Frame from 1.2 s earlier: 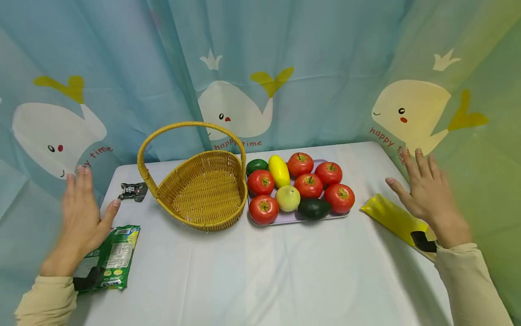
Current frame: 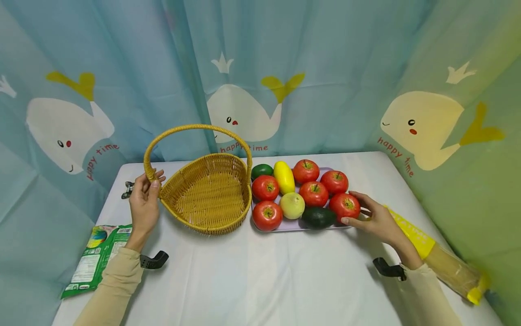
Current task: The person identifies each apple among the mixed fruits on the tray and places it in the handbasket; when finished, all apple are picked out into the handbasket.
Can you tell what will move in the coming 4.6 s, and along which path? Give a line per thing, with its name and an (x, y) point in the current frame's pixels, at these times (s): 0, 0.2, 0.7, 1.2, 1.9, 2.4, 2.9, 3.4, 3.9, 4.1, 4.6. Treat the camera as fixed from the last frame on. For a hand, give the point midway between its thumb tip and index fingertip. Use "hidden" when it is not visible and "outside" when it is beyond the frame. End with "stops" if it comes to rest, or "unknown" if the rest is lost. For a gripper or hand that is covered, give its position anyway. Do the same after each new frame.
red apple: (345, 207) (345, 207) (352, 209) (354, 199) (331, 183) (307, 176) (282, 179) (253, 185) (224, 189) (216, 187) (200, 178)
right hand: (355, 206) (354, 207) (361, 207) (363, 196) (339, 180) (315, 171) (291, 174) (262, 183) (230, 185) (222, 183) (206, 175)

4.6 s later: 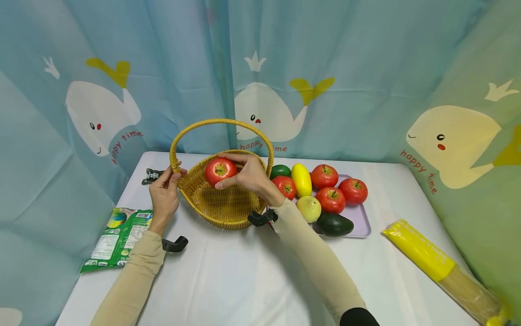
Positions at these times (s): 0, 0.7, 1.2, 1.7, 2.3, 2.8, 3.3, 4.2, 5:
right hand: (227, 170) (222, 164) (223, 169) (223, 174) (224, 174) (225, 175) (225, 175) (225, 175) (254, 179)

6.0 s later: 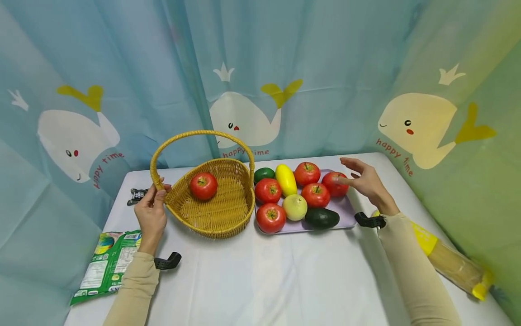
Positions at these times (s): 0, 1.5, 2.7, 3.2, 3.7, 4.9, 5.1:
red apple: (335, 185) (338, 180) (328, 166) (312, 167) (295, 168) (265, 172) (258, 171)
right hand: (348, 168) (346, 174) (338, 164) (322, 162) (305, 163) (276, 168) (270, 167)

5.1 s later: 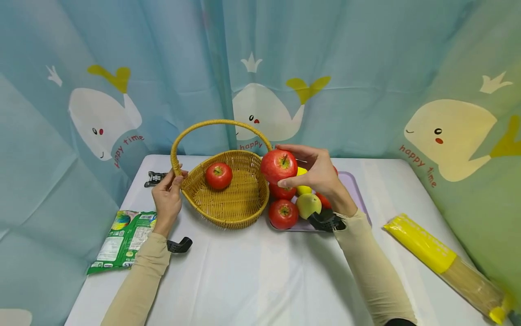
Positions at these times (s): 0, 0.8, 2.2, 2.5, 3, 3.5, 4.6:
red apple: (278, 167) (251, 175) (238, 172) stops
right hand: (289, 164) (259, 172) (246, 167) (246, 168) (246, 171) stops

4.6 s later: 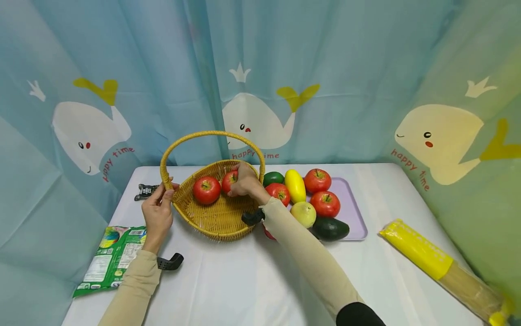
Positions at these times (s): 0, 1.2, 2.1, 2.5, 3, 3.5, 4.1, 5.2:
right hand: (241, 181) (242, 183) (241, 179) (265, 185) (310, 175) (334, 170) (334, 173) (328, 177)

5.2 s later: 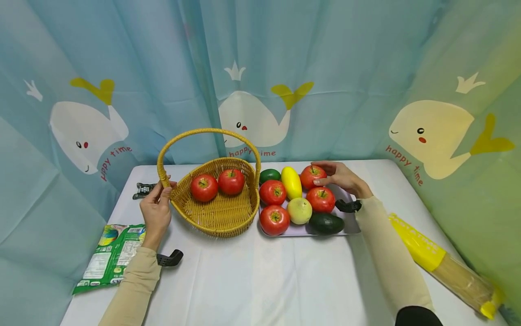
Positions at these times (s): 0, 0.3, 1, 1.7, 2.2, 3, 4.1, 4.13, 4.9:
red apple: (313, 177) (313, 176) (320, 165) (316, 157) (301, 158) (280, 170) (234, 194) (232, 195) (214, 193)
right hand: (324, 173) (325, 172) (331, 160) (327, 153) (311, 154) (290, 166) (245, 191) (243, 191) (224, 191)

